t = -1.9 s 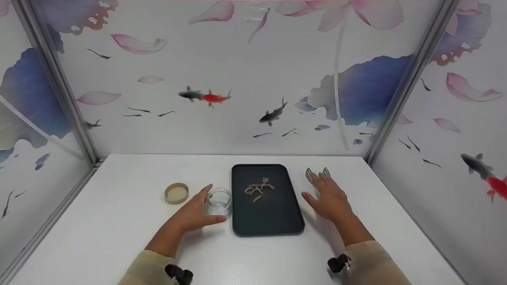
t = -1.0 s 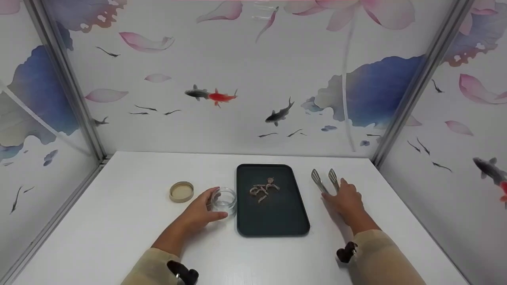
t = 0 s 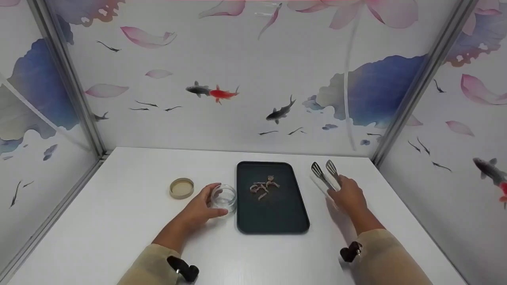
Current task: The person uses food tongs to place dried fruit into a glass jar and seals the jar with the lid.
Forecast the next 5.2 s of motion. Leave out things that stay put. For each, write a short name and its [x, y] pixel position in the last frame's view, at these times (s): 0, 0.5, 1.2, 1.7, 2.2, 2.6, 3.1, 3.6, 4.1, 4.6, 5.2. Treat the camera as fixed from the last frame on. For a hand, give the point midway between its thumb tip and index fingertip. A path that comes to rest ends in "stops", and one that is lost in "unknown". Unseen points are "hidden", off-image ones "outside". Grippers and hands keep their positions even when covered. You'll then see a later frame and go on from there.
metal slotted food tongs: [327, 177] [312, 178] [298, 181] [290, 185] [290, 187] [291, 188] [287, 181] [273, 179] [255, 186] [247, 190] [250, 187]
short dried fruit strip: [275, 184] [275, 184] [275, 184] hidden hidden hidden [268, 171] [253, 168] [232, 176] [221, 182] hidden
right hand: [337, 184] [322, 183] [307, 185] [302, 190] [301, 194] [302, 195] [298, 187] [285, 186] [267, 192] [258, 195] [261, 192]

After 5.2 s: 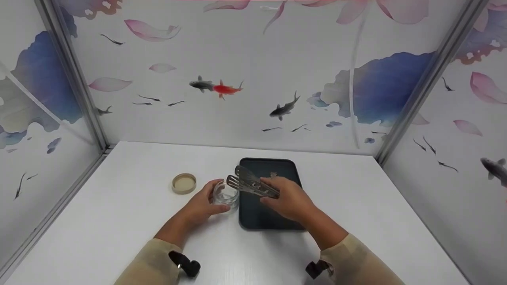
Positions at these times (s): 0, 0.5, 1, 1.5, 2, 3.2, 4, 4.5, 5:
metal slotted food tongs: [253, 184] [270, 169] [284, 168] [284, 172] [284, 177] [279, 170] [265, 170] [253, 175] [244, 180]
right hand: [264, 189] [281, 175] [295, 173] [296, 177] [296, 180] [291, 176] [276, 176] [264, 182] [255, 186]

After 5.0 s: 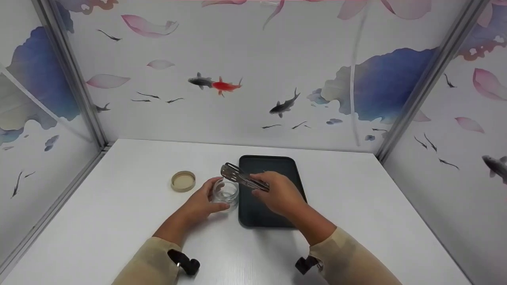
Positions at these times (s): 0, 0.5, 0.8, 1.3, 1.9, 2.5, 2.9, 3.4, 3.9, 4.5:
metal slotted food tongs: [244, 178] [242, 180] [244, 177] [251, 171] [271, 166] [281, 169] [280, 173] [280, 174] [281, 175] [273, 169]
thin dried fruit strip: [266, 173] [266, 173] [266, 173] [266, 173] [266, 173] [266, 173] [266, 173] hidden hidden [262, 161]
right hand: [255, 184] [254, 185] [255, 182] [262, 177] [282, 171] [292, 175] [292, 179] [291, 181] [292, 181] [283, 176]

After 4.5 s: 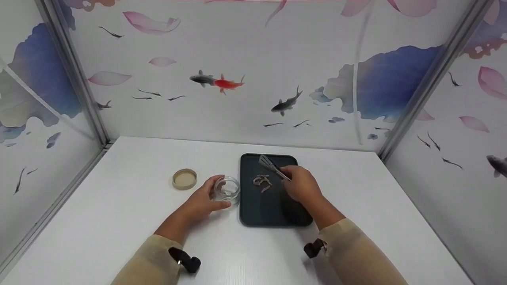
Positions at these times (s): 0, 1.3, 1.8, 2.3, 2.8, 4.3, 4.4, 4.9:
metal slotted food tongs: [274, 167] [245, 179] [242, 184] [246, 183] [263, 184] [276, 189] stops
thin dried fruit strip: [263, 160] [227, 170] hidden hidden hidden hidden hidden hidden
curved dried fruit strip: [256, 180] [256, 180] [256, 180] [256, 180] [256, 180] [256, 180] [254, 196] [255, 208]
right hand: [285, 175] [257, 186] [254, 189] [259, 189] [275, 190] [289, 198] stops

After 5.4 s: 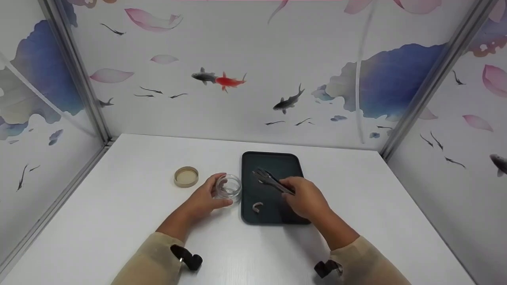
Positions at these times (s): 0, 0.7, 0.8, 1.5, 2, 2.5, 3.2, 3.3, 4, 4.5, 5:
metal slotted food tongs: [275, 182] [264, 179] [259, 180] [248, 182] [247, 185] [249, 181] [269, 176] [272, 175] [284, 178] stops
straight dried fruit strip: [256, 174] [242, 170] [238, 171] [227, 175] hidden hidden hidden hidden hidden hidden hidden
right hand: [284, 189] [274, 187] [270, 187] [260, 189] [258, 191] [261, 188] [281, 183] [283, 182] [297, 184] stops

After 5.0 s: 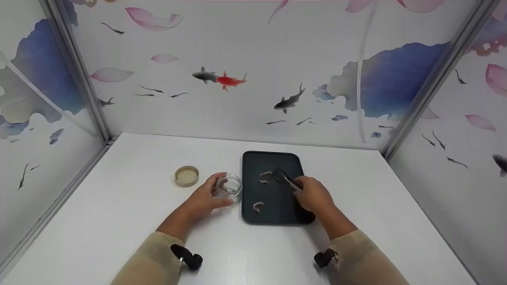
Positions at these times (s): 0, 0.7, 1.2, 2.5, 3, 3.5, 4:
metal slotted food tongs: [287, 179] [285, 176] [276, 175] [252, 182] [247, 185] [247, 183] [260, 172]
slender dried fruit strip: [267, 173] [269, 168] [259, 167] [230, 175] hidden hidden hidden
right hand: [298, 188] [295, 184] [287, 182] [263, 191] [259, 192] [260, 189] [272, 179]

